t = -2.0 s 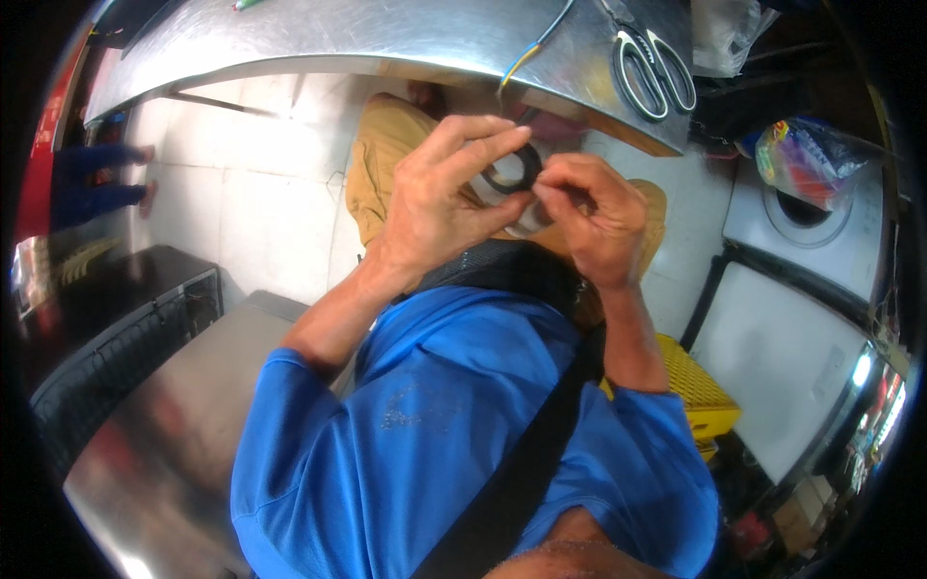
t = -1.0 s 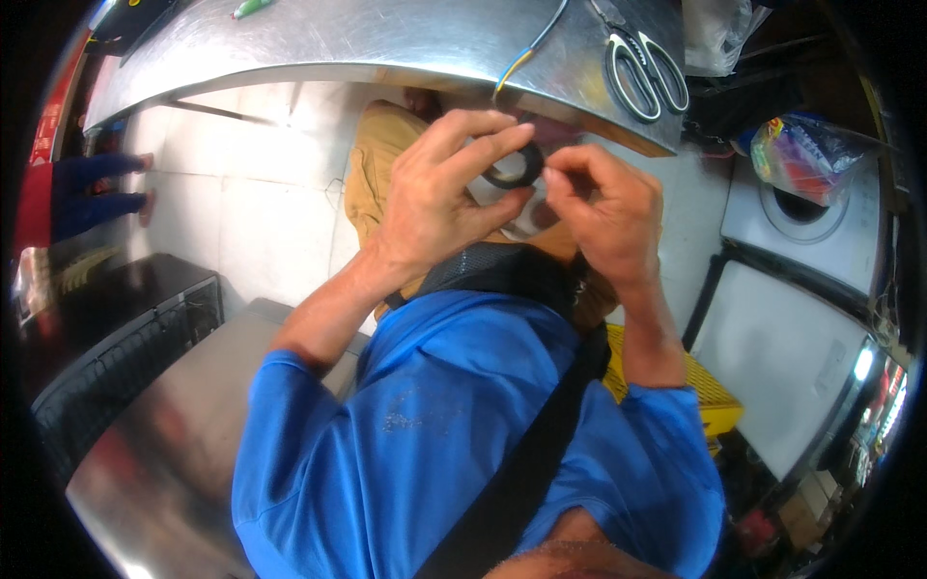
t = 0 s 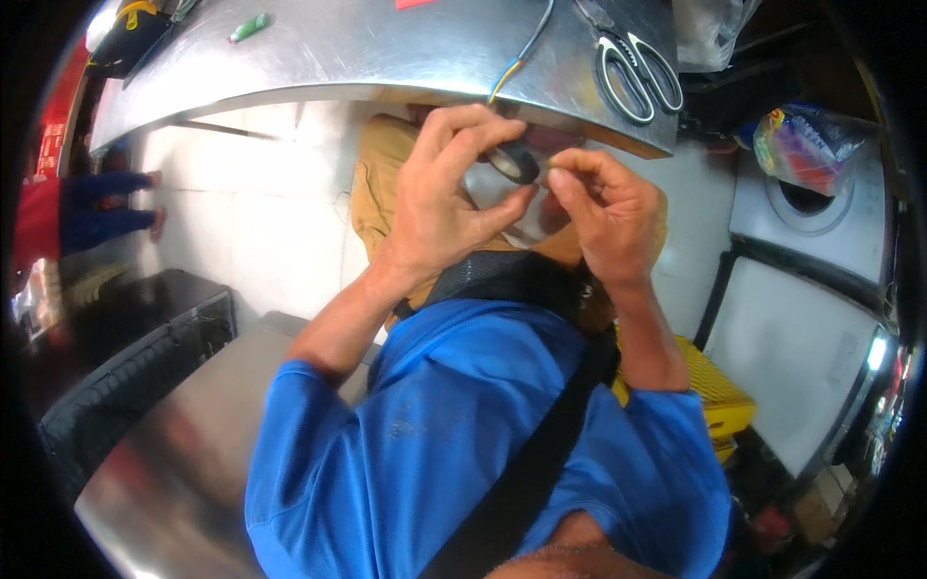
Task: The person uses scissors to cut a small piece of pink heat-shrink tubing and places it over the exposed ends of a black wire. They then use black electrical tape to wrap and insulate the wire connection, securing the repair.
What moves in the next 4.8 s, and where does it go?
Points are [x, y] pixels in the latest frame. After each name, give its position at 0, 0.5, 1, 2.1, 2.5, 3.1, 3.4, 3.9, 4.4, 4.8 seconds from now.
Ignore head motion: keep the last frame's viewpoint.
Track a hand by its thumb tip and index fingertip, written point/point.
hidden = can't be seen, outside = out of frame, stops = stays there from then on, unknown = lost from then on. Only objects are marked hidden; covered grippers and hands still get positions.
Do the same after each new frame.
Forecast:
roll of black electrical tape: [511, 159] [496, 175] [501, 167] [517, 158] [513, 183] [500, 222] [496, 259] [491, 311] [491, 327] [506, 265]
black and white handled scissors: [623, 43] [623, 43] [623, 43] [623, 43] [623, 43] [623, 43] [623, 43] [623, 43] [623, 43] [642, 90]
left hand: [521, 183]/[516, 130] [501, 194]/[499, 169] [503, 203]/[505, 163] [511, 198]/[515, 171] [508, 221]/[507, 196] [493, 260]/[488, 242] [485, 292]/[503, 259] [475, 333]/[503, 296] [475, 347]/[522, 315] [483, 288]/[526, 231]
right hand: [550, 179]/[551, 169] [531, 193]/[534, 174] [536, 187]/[540, 167] [544, 179]/[558, 177] [541, 201]/[550, 204] [539, 232]/[537, 234] [539, 261]/[540, 261] [533, 286]/[535, 284] [532, 280]/[533, 277] [651, 90]/[668, 62]

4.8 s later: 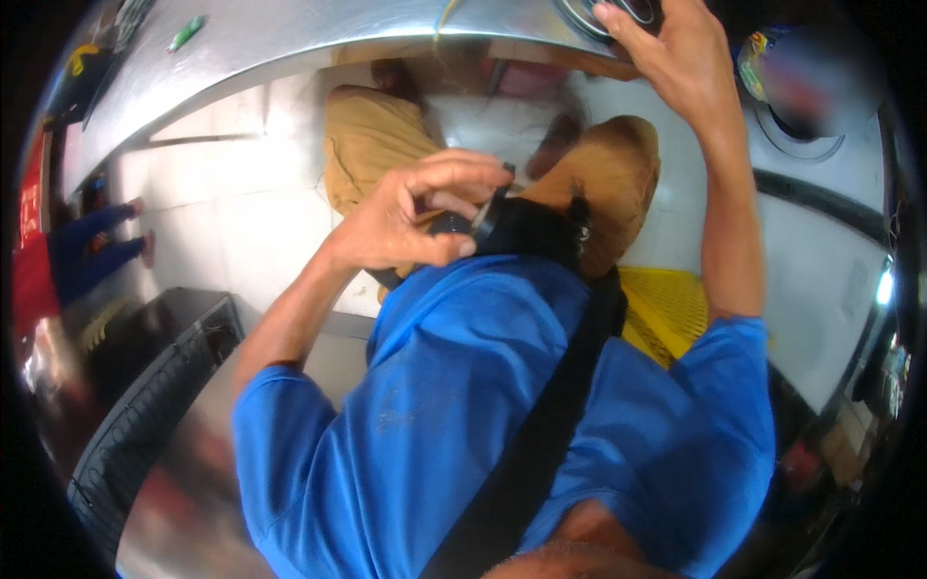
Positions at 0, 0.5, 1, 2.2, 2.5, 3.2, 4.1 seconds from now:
roll of black electrical tape: [488, 217] [478, 173] [468, 167] [478, 183] [477, 187] [527, 164] [522, 150]
black and white handled scissors: [608, 12] [628, 34] [614, 186] [597, 181] [602, 184] outside outside
small piece of black tape: hidden hidden hidden hidden [502, 103] [502, 41] [520, 59]
left hand: [467, 245]/[505, 178] [458, 212]/[489, 127] [458, 210]/[481, 113] [461, 221]/[497, 127] [462, 224]/[495, 111] [520, 219]/[501, 52] [525, 192]/[529, 78]
right hand: [619, 12]/outside [647, 84]/[647, 22] [617, 255]/[609, 179] [605, 256]/[603, 173] [620, 250]/[613, 177] [587, 56]/[588, 6] [535, 62]/[521, 59]

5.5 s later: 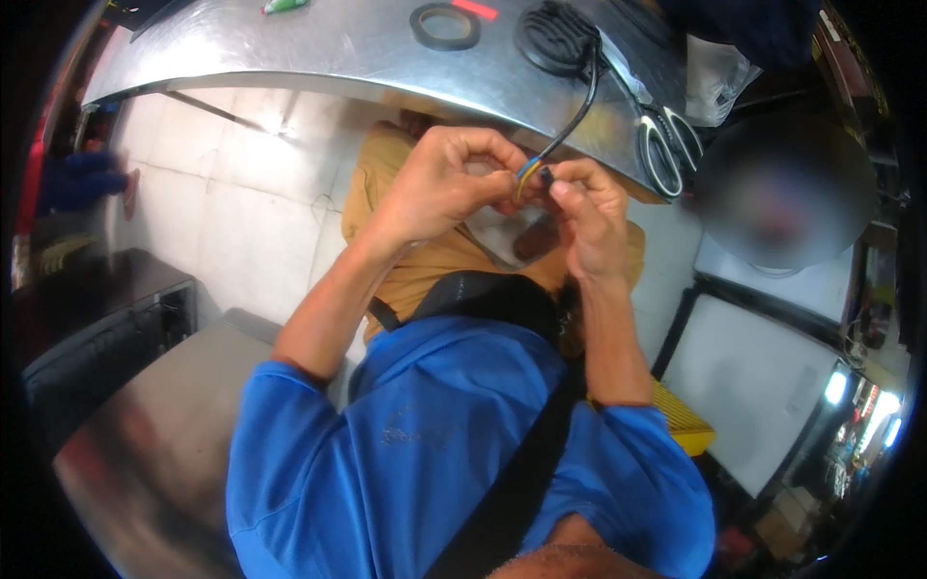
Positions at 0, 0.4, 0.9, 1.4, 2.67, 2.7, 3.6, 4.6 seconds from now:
small piece of black tape: [546, 175] [536, 189] [528, 189] [525, 187] hidden hidden hidden hidden
left hand: [519, 179]/[527, 171] [525, 177]/[523, 162] [520, 177]/[522, 161] [514, 174]/[515, 135] [521, 175]/[517, 126] [522, 175]/[516, 125] [523, 177]/[514, 118] [526, 171]/[525, 115]
right hand: [557, 183]/[550, 174] [545, 186]/[540, 176] [537, 187]/[531, 176] [538, 187]/[523, 176] [533, 177]/[525, 175] stops

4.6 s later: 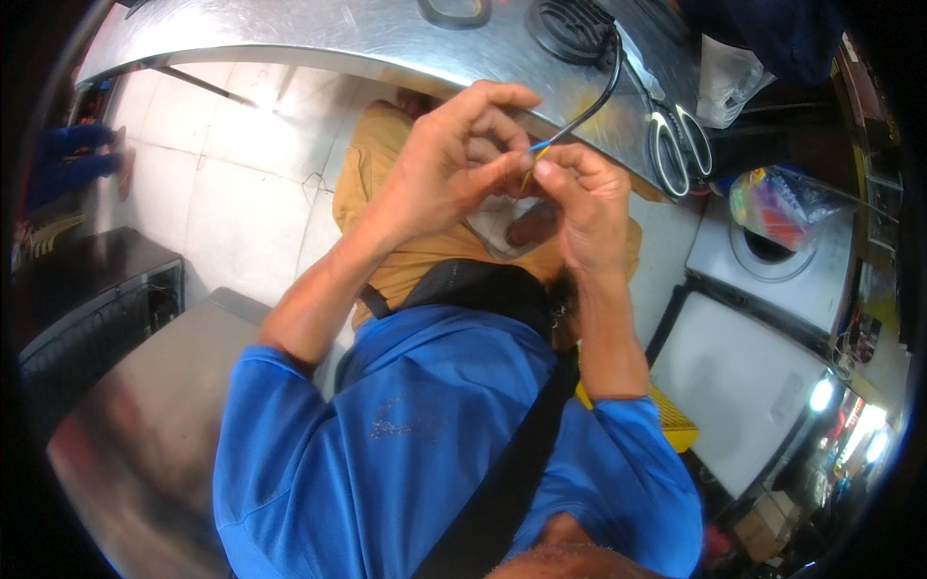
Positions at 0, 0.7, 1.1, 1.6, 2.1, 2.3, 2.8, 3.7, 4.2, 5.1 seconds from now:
small piece of black tape: hidden hidden hidden hidden hidden hidden hidden [529, 162] [527, 152] [512, 152]
left hand: [531, 161]/[533, 102] [518, 153]/[524, 92] [510, 163]/[506, 116] [509, 163]/[505, 88] [515, 168]/[512, 111] [515, 164]/[510, 117] [515, 170]/[514, 135] [517, 171]/[522, 94] [513, 161]/[508, 100] [508, 161]/[500, 98]
right hand: [541, 161]/[530, 161] [532, 167]/[519, 162] [526, 164]/[519, 159] [529, 166]/[523, 159] [526, 170]/[521, 171] [525, 172]/[520, 173] [528, 176]/[529, 179] [546, 160]/[525, 162] [534, 151]/[526, 159] [521, 151]/[513, 140]

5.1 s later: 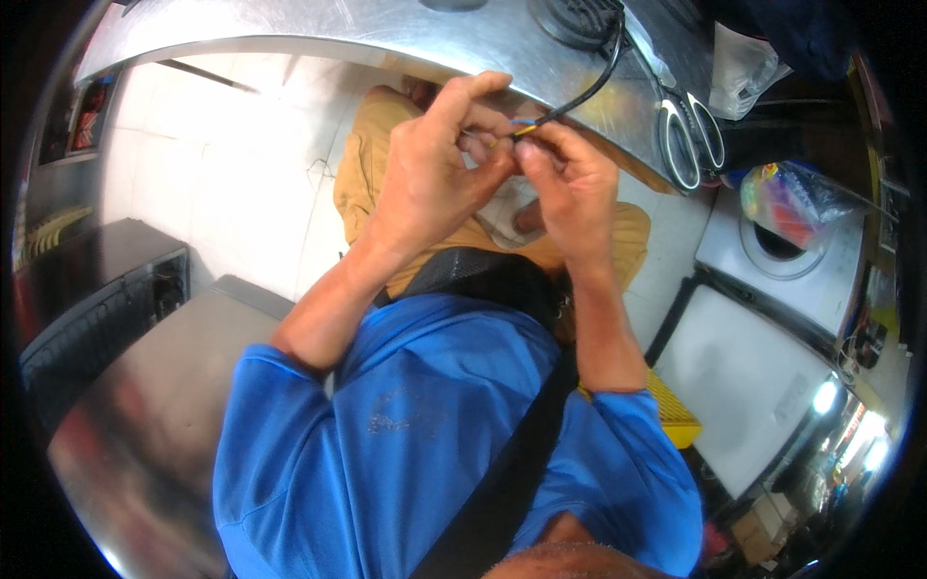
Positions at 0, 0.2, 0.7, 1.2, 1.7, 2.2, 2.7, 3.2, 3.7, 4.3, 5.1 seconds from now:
black cable with blue and yellow wires: [611, 64] [612, 62] [612, 61] [607, 63] [606, 64] [613, 62] [620, 60] [618, 59] [618, 59] [617, 60] [590, 55]
left hand: [509, 148]/[501, 82] [507, 143]/[507, 78] [510, 146]/[508, 82] [507, 148]/[512, 71] [515, 146]/[507, 84] [507, 141]/[500, 112] [512, 152]/[515, 101] [504, 142]/[508, 89] [499, 132]/[501, 114] [503, 141]/[503, 123] [509, 152]/[500, 129]
right hand: [523, 138]/[516, 126] [524, 145]/[520, 140] [523, 146]/[516, 141] [519, 153]/[514, 148] [520, 155]/[521, 151] [523, 147]/[515, 146] [543, 142]/[517, 137] [537, 133]/[523, 132] [529, 122]/[518, 141] [530, 120]/[521, 137] [531, 124]/[530, 152]

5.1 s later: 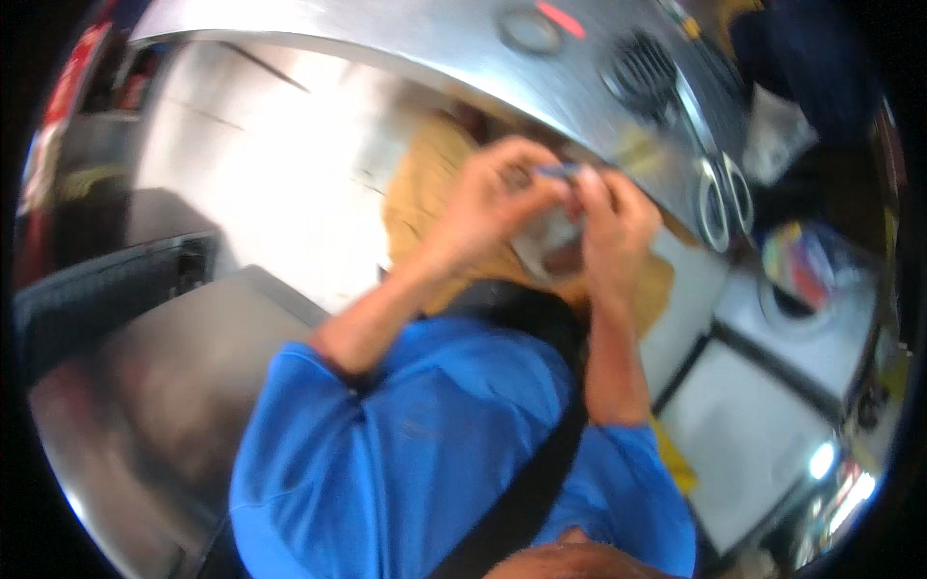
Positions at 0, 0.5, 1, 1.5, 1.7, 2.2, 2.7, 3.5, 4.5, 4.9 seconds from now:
roll of black electrical tape: [530, 30] [530, 30] [530, 30] [530, 30] [530, 30] [530, 30] [530, 30] [530, 30] [543, 26] [521, 124]
black cable with blue and yellow wires: [645, 116] [652, 130] [657, 132] [657, 136] [655, 129] [674, 121] [685, 127] [676, 123] [675, 111] [675, 111]
left hand: [561, 194]/[556, 172] [566, 178]/[562, 183] [561, 170]/[557, 169] [559, 176]/[555, 182] [555, 172]/[551, 184] [552, 175]/[552, 191] [544, 187]/[543, 200] [541, 193]/[541, 205] [555, 190]/[553, 146] [485, 129]/[504, 83]
right hand: [585, 172]/[579, 198] [582, 157]/[571, 178] [586, 155]/[570, 161] [579, 160]/[568, 177] [577, 160]/[564, 183] [590, 158]/[569, 158] [590, 166]/[570, 169] [576, 178]/[560, 183] [556, 61]/[560, 37] [524, 169]/[532, 144]

